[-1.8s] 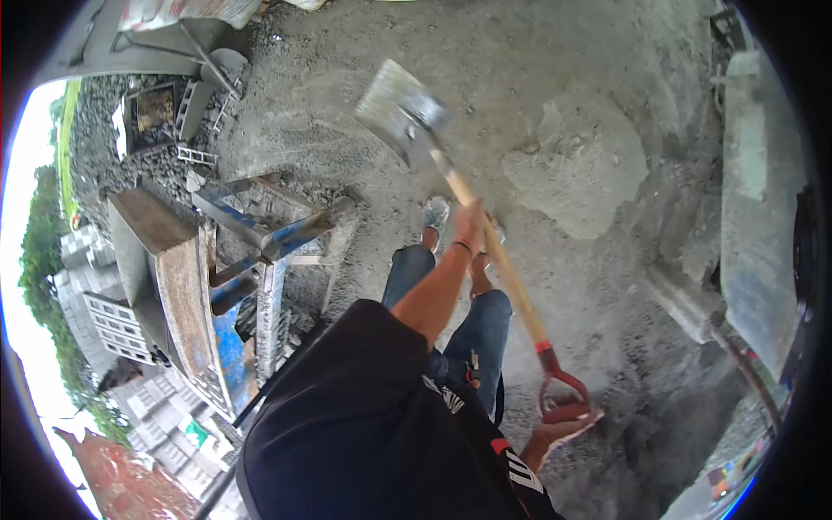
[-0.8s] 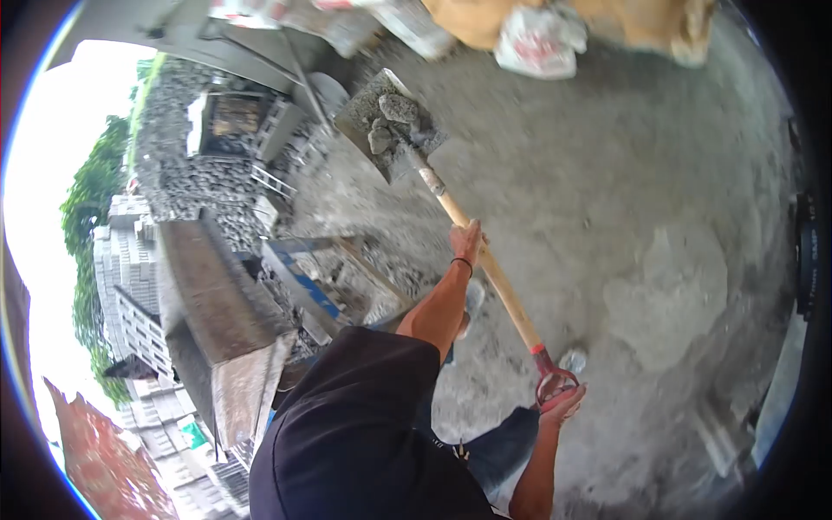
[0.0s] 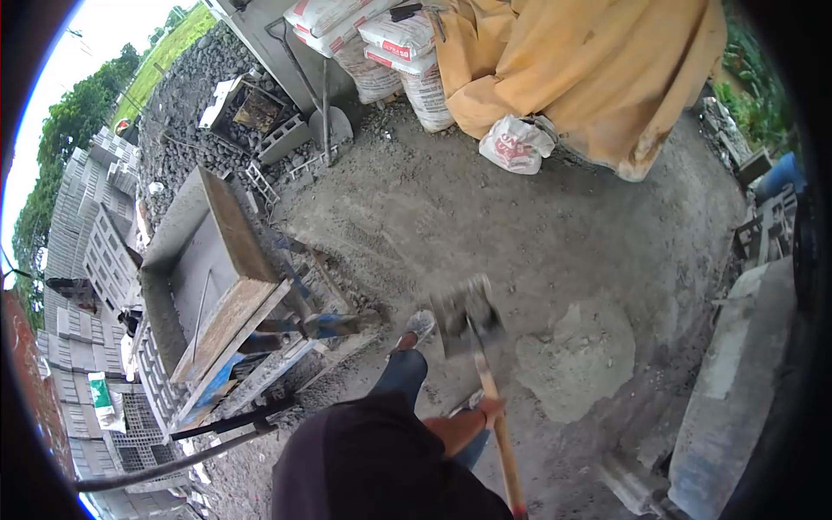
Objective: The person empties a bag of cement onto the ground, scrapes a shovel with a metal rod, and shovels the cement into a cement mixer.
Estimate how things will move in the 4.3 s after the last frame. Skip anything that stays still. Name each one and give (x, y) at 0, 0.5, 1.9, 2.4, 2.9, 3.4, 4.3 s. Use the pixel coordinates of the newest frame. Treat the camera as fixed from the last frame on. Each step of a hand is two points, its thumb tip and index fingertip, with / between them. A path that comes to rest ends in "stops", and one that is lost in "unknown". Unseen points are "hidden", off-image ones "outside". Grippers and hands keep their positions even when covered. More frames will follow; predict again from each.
shovel with wooden shaft and red grip: (494, 409) (322, 177) (170, 487) outside outside outside outside
thin metal rod: (200, 316) (200, 316) (203, 316) (186, 435) (211, 500) outside (285, 517)
left hand: (507, 399)/(505, 408) (341, 164)/(346, 172) (171, 483)/(173, 481) outside outside outside outside
right hand: (569, 482)/(550, 486) (488, 306)/(455, 321) (172, 353)/(190, 360) (175, 502)/(191, 503) outside outside outside

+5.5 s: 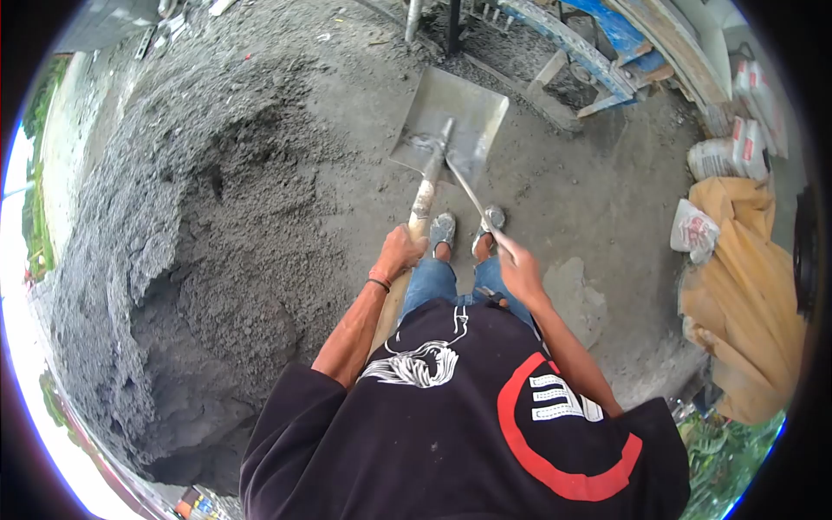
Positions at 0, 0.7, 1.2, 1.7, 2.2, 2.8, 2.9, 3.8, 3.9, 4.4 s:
shovel with wooden shaft and red grip: (410, 247) (402, 249) (409, 254) (414, 246) (406, 242) (405, 230) (399, 231) (369, 222) (367, 220) (405, 223)
thin metal rod: (477, 205) (457, 196) (441, 186) (449, 163) (439, 199) (467, 166) (450, 190) (637, 62) (583, 49) (695, 46)
left hand: (424, 239)/(414, 242) (414, 242)/(400, 234) (415, 241)/(401, 236) (430, 236)/(416, 237) (418, 230)/(404, 228) (422, 217)/(416, 224) (418, 216)/(412, 223) (376, 226)/(364, 218) (375, 231)/(364, 224) (414, 231)/(403, 230)
right hand: (504, 247)/(499, 233) (496, 241)/(490, 230) (460, 221)/(457, 211) (459, 199)/(460, 189) (458, 238)/(457, 226) (485, 215)/(483, 204) (484, 236)/(480, 222) (622, 137)/(587, 103) (544, 139)/(525, 112) (688, 92)/(676, 89)

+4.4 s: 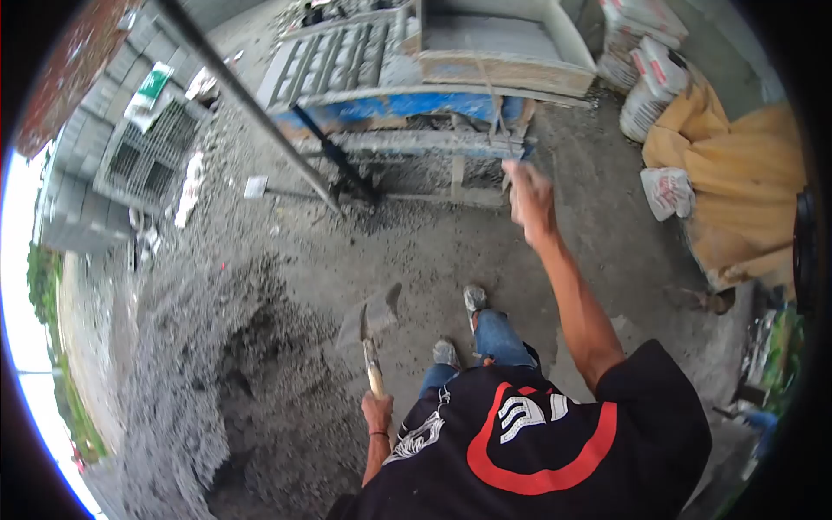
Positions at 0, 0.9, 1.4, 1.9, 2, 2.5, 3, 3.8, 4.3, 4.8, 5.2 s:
shovel with wooden shaft and red grip: (377, 393) (502, 395) (573, 509) outside outside outside outside outside outside outside outside
left hand: (385, 396)/(379, 398) (501, 404)/(495, 402) (574, 517)/(569, 514) outside unknown
right hand: (513, 167)/(504, 171) (532, 486)/(523, 485) outside outside outside outside outside outside outside outside outside

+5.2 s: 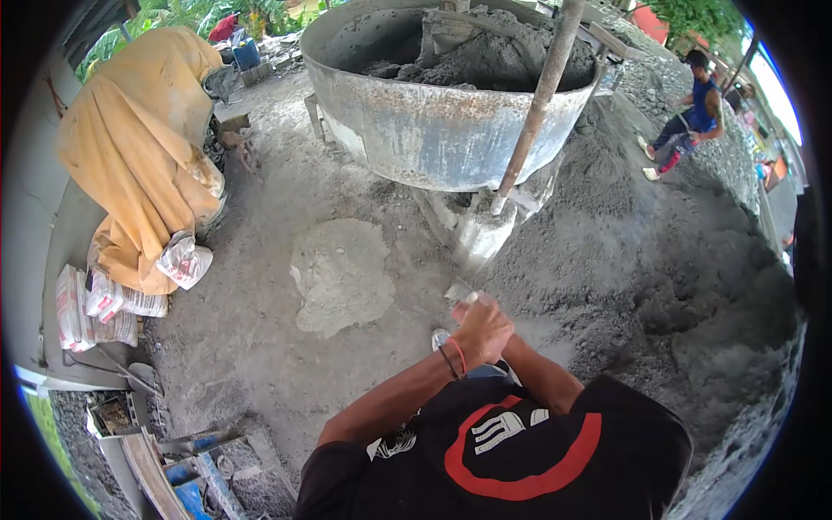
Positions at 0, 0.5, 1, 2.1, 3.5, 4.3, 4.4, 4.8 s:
shovel with wooden shaft and red grip: (471, 309) (414, 340) (414, 399) (406, 338) (390, 94) (372, 101) (357, 105) (320, 163)
left hand: (491, 338)/(487, 332) (414, 408)/(401, 407) (429, 497)/(444, 494) (451, 418)/(460, 407) (397, 198)/(407, 233) (376, 293)/(371, 285) (366, 305)/(361, 297) (353, 316)/(338, 316)
right hand: (476, 302)/(468, 307) (411, 317)/(416, 323) (408, 389)/(410, 388) (402, 336)/(404, 334) (361, 71)/(364, 77) (369, 39)/(374, 44) (350, 62)/(358, 69) (319, 95)/(323, 102)

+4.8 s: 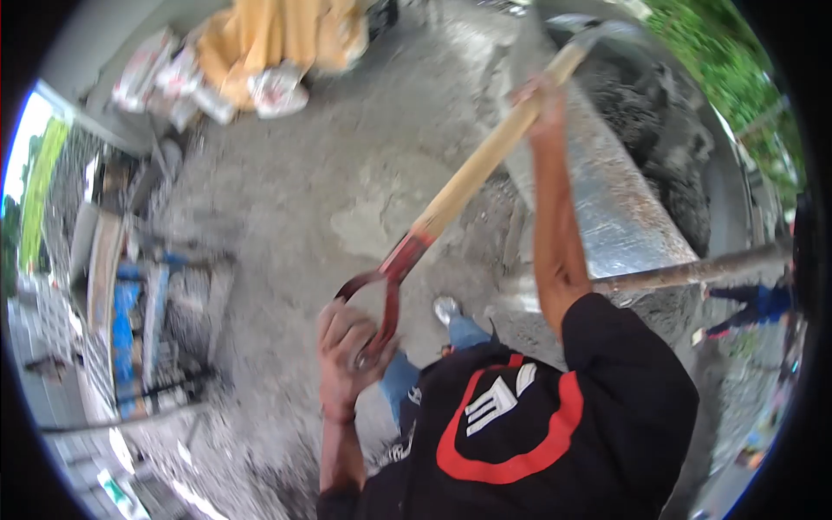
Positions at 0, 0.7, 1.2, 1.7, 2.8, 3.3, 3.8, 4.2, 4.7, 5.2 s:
shovel with wooden shaft and red grip: (487, 156) (324, 359) (360, 293) (373, 308) (546, 73) (563, 105) (415, 136) (292, 254) (277, 305) (272, 302)
left hand: (388, 339)/(374, 335) (268, 443)/(282, 452) (321, 370)/(332, 373) (337, 434)/(353, 432) (337, 186)/(369, 234) (391, 258)/(387, 246) (304, 281)/(294, 265) (219, 350)/(227, 353) (196, 351)/(205, 363) (201, 346)/(209, 359)
right hand: (537, 73)/(535, 83) (330, 351)/(333, 352) (363, 283)/(365, 283) (370, 302)/(372, 302) (543, 35)/(541, 41) (580, 73)/(580, 81) (481, 64)/(481, 75) (306, 233)/(313, 234) (286, 302)/(288, 303) (285, 299)/(287, 299)

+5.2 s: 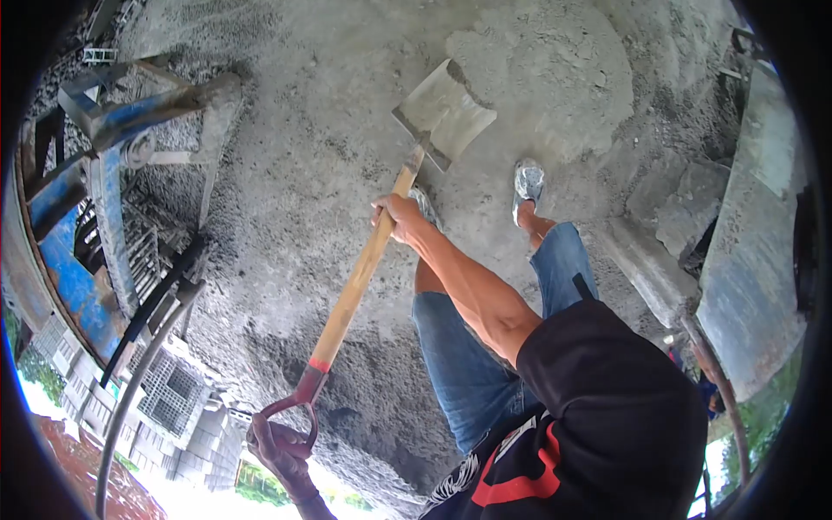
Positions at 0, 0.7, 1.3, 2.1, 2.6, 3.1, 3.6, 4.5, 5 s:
shovel with wooden shaft and red grip: (373, 247) (456, 178) (577, 281) hidden hidden (749, 448) (553, 365) (613, 276) (681, 383)
left hand: (252, 418)/(280, 437) (332, 300)/(356, 327) (400, 490)/(425, 491) unknown
right hand: (375, 203)/(379, 204) (466, 126)/(470, 129) (550, 231)/(554, 236) unknown

